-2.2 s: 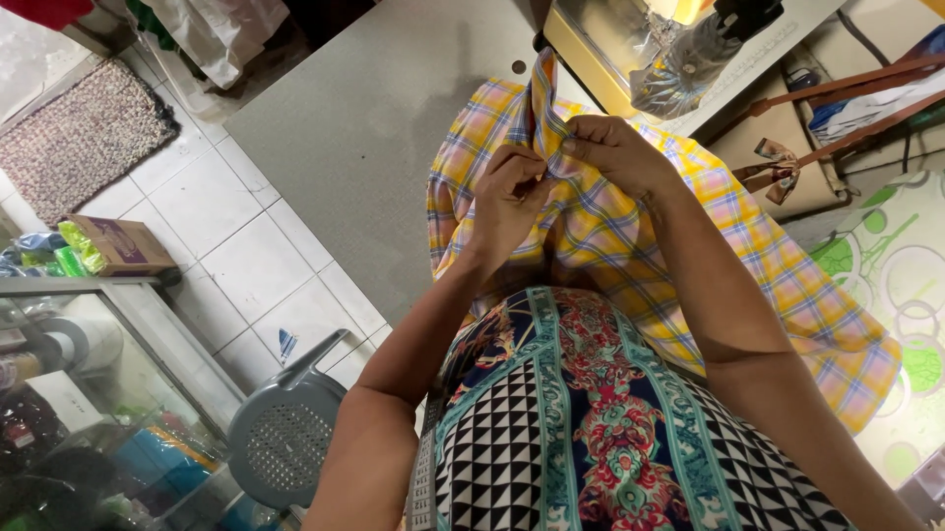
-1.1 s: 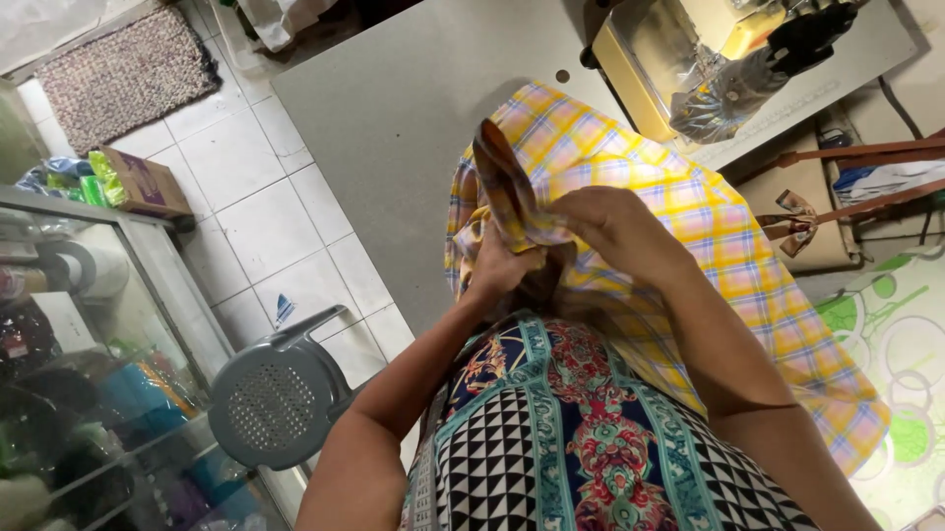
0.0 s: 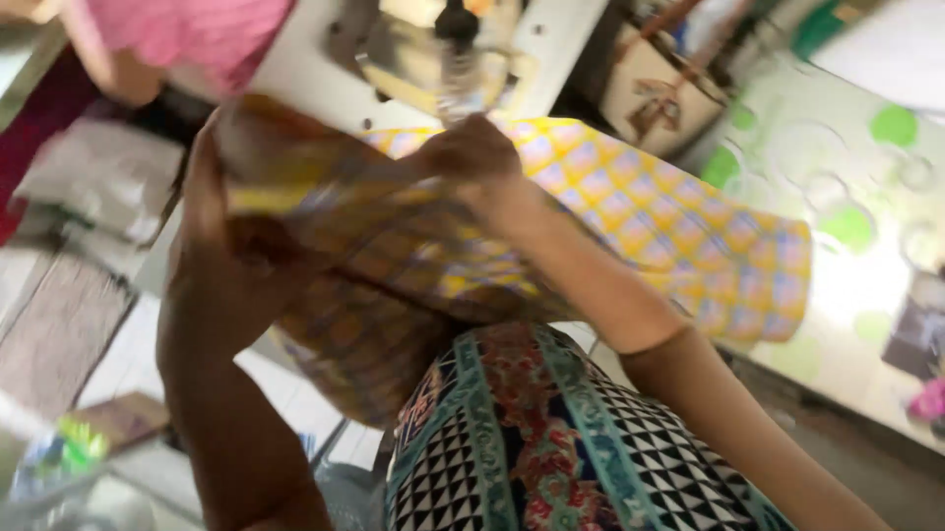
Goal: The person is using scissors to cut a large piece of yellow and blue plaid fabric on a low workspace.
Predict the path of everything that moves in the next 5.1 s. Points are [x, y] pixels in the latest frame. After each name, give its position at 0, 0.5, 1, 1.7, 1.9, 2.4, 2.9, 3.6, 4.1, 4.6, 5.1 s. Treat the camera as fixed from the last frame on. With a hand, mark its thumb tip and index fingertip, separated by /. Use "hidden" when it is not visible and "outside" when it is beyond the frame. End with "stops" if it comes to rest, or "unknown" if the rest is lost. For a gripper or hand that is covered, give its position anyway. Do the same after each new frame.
yellow and blue plaid fabric: [472, 243] [430, 234] [490, 244] [487, 241] [477, 240] [494, 248] [526, 245] [492, 249] [515, 223] [519, 258] [504, 282]
left hand: [316, 255]/[227, 115] [145, 172]/[159, 199] [283, 199]/[240, 171] [551, 233]/[565, 195] [589, 232]/[592, 199] [624, 204]/[614, 198] [626, 194]/[615, 193] [602, 211]/[593, 201] [638, 229]/[627, 191] [645, 260]/[652, 237] [667, 304]/[676, 297]
right hand: [456, 181]/[416, 168] [499, 241]/[486, 151] [655, 303]/[683, 280] [699, 221]/[690, 204] [664, 210]/[657, 198] [705, 220]/[692, 205] [676, 213]/[683, 204] [690, 260]/[712, 217] [804, 357]/[846, 346] [911, 402]/outside [904, 424]/outside

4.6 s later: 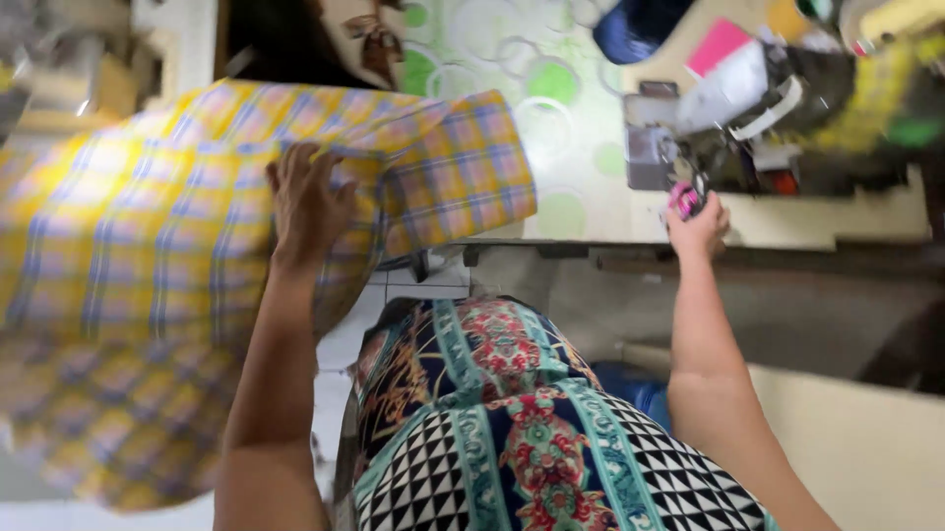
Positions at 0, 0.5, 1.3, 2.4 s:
yellow and blue plaid fabric: [222, 243] [213, 277] [147, 283] [209, 262]
scissors with pink and black handles: [688, 192] [692, 213] [371, 263] [257, 188]
left hand: [353, 187]/[339, 159] [402, 221]/[405, 210] [374, 286]/[375, 244] [327, 178]/[311, 140]
right hand: [667, 210]/[710, 189] [662, 230]/[700, 205] [390, 332]/[401, 249] [482, 62]/[489, 112]

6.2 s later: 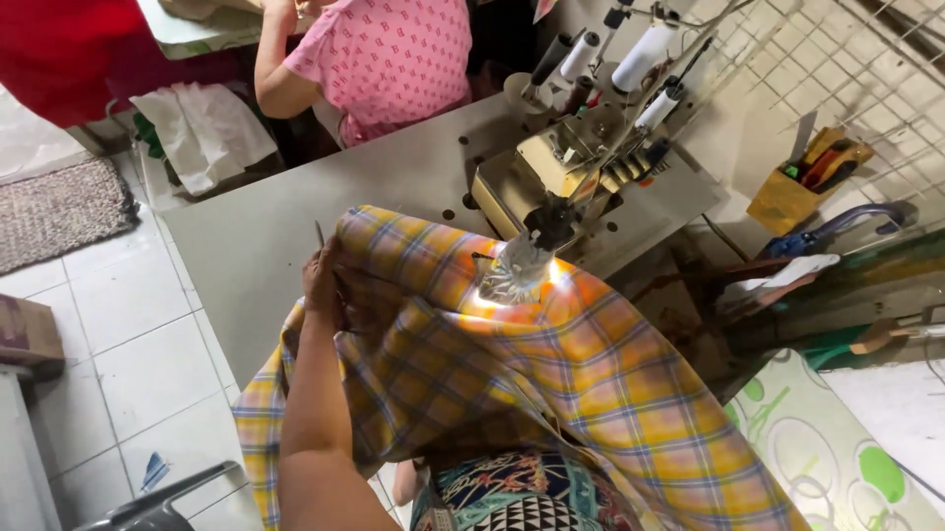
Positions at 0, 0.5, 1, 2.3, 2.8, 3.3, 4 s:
yellow and blue plaid fabric: [495, 347] [476, 383] [487, 397] [499, 361] [547, 409] [547, 409] [565, 386]
scissors with pink and black handles: [325, 263] [304, 263] hidden [396, 483] outside outside outside
left hand: [344, 233]/[352, 248] [318, 251]/[324, 268] [356, 247]/[363, 273] [400, 427]/[402, 427] outside outside outside

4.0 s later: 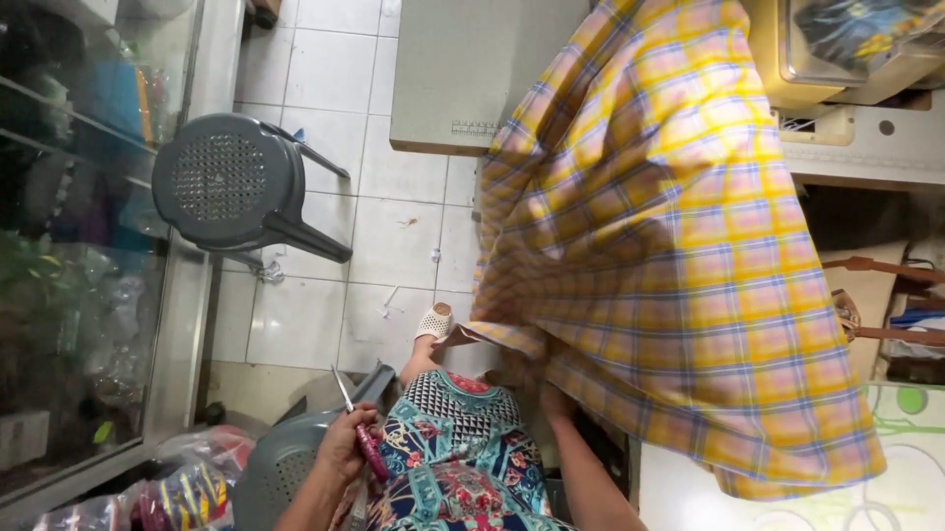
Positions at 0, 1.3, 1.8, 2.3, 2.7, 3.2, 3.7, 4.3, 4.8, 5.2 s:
yellow and blue plaid fabric: [672, 265] [637, 346] [671, 338] [617, 39] [586, 140] [624, 133] [625, 129] [584, 164] [605, 237] [624, 289]
scissors with pink and black handles: [359, 425] hidden hidden hidden outside [481, 108] [462, 74] [448, 35] [405, 256] [410, 378]
left hand: [375, 413]/[372, 406] [421, 206]/[423, 203] [423, 66]/[435, 76] outside outside [486, 138]/[486, 87] [457, 101]/[461, 56] [449, 62]/[458, 19] [444, 231]/[440, 218] [415, 370]/[426, 359]
right hand: [550, 370]/[563, 368] outside/[803, 515] unknown

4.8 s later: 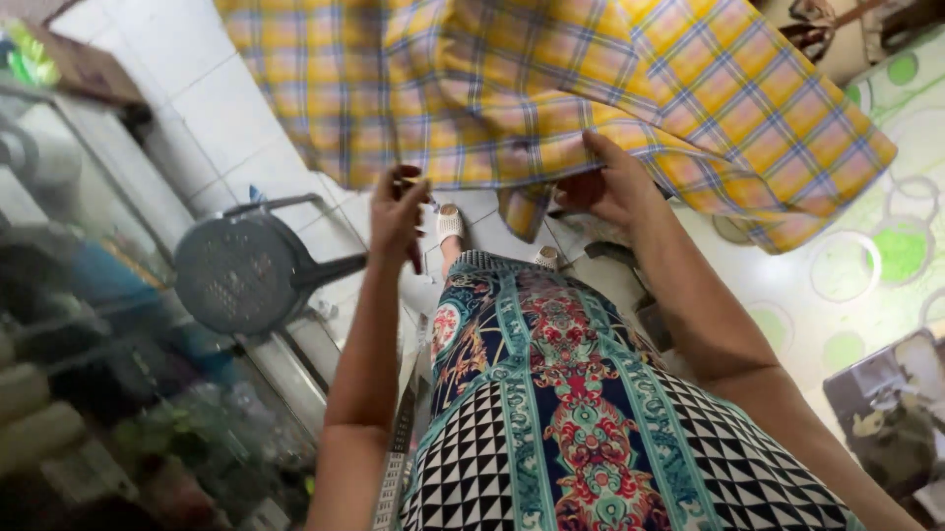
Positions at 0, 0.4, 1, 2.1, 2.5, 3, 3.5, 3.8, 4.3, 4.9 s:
yellow and blue plaid fabric: [554, 96] [597, 115] [582, 92] [623, 132] [629, 139] [585, 138] [564, 151] [557, 159] [555, 148] [567, 161]
scissors with pink and black handles: [411, 221] [481, 305] [466, 355] [501, 209] [436, 201] [438, 218] [432, 228] [428, 227] [423, 227] [431, 246]
left hand: [425, 180]/[414, 172] [480, 297]/[482, 283] [483, 351]/[464, 338] [519, 179]/[502, 186] [495, 170]/[450, 175] [491, 188]/[455, 189] [473, 211]/[438, 210] [469, 218]/[439, 214] [470, 224]/[439, 215] [461, 247]/[444, 239]
right hand: [585, 132]/[561, 149] [583, 129]/[589, 132] [632, 74]/[620, 85] [609, 185]/[600, 190] [541, 272]/[525, 250] [554, 216]/[542, 218] [586, 230]/[594, 235] [586, 235]/[601, 242] [591, 207]/[589, 229] [589, 231]/[595, 227]

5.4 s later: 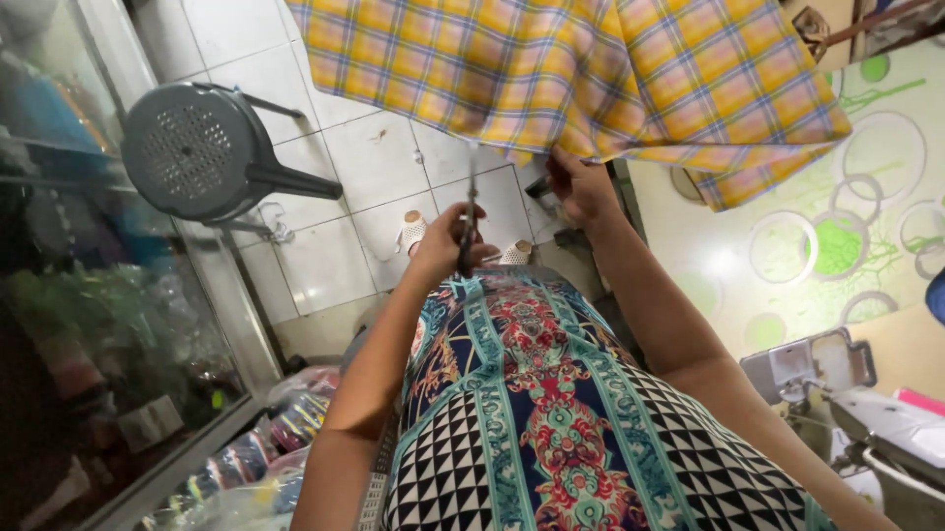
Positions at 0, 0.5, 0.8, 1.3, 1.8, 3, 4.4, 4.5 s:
scissors with pink and black handles: [470, 218] [526, 214] [529, 200] [531, 203] [529, 213] [517, 224] [533, 197] [533, 197]
left hand: [494, 257]/[482, 217] [536, 268]/[531, 231] [543, 251]/[532, 219] [549, 249]/[534, 223] [537, 259]/[533, 234] [522, 263]/[528, 238] [550, 245]/[527, 215] [545, 239]/[526, 212]
right hand: [553, 141]/[559, 146] [553, 146]/[558, 154] [550, 150]/[557, 157] [551, 156]/[560, 160] [549, 160]/[558, 161] [560, 157]/[563, 164] [544, 170]/[547, 179] [547, 173]/[548, 180]

